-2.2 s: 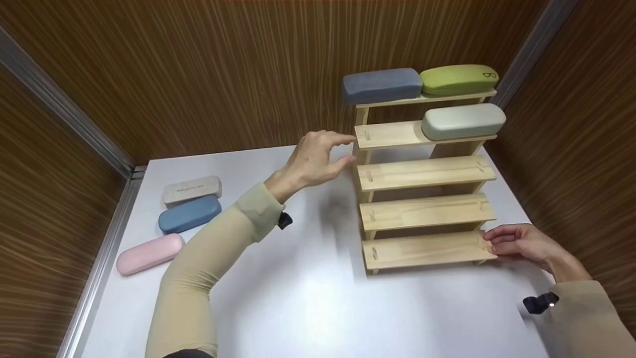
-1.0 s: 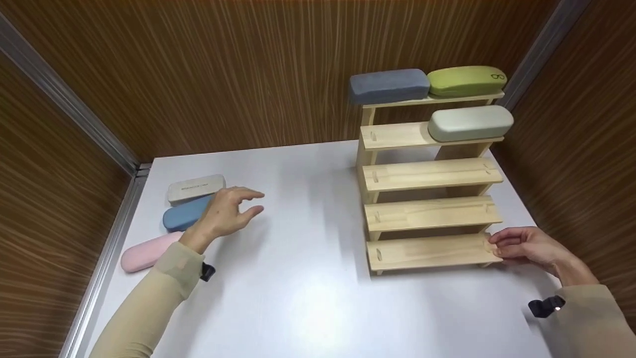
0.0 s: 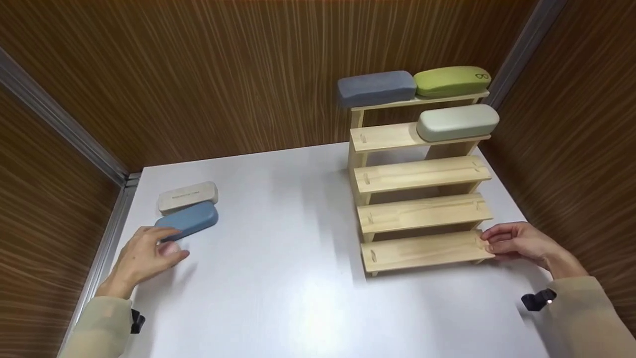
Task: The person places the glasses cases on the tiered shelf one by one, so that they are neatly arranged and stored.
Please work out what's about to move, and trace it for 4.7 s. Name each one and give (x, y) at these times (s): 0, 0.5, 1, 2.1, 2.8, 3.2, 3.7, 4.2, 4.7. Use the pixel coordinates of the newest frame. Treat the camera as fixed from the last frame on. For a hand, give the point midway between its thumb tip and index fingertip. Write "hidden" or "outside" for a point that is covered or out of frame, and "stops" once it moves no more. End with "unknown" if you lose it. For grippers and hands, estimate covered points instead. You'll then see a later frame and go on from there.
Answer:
pink glasses case: (152, 259) (152, 259) (151, 261) (156, 259) (173, 244) (188, 235) (211, 218) (228, 206) (243, 194)
left hand: (190, 240) (174, 256) (166, 261) (169, 255) (188, 239) (204, 230) (225, 215) (241, 202) (257, 190)

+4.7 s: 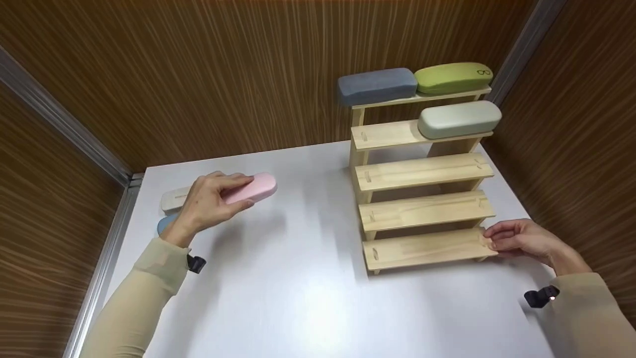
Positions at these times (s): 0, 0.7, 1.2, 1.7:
pink glasses case: (243, 193) (270, 176) (295, 161) (323, 144)
left hand: (259, 189) (286, 172) (311, 159) (338, 141)

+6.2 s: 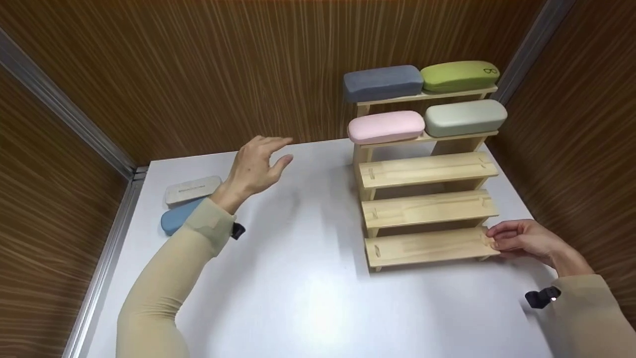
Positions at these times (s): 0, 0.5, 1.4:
left hand: (299, 146) (264, 168) (230, 194)

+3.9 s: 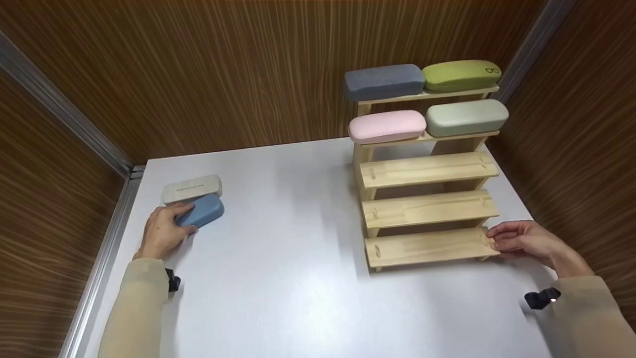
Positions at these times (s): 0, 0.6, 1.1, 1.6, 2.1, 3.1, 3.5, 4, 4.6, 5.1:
light blue glasses case: (196, 214) (206, 212) (214, 204) (230, 198) (244, 194) (279, 188) (296, 185) (336, 179) (371, 176) (394, 177)
left hand: (199, 214) (210, 213) (218, 205) (235, 199) (250, 196) (284, 190) (302, 187) (341, 182) (373, 178) (396, 179)

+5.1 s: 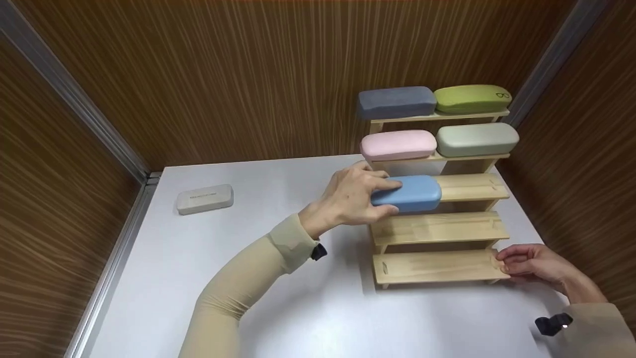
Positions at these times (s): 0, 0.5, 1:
light blue glasses case: (403, 194) (423, 197) (442, 196)
left hand: (406, 196) (424, 199) (443, 197)

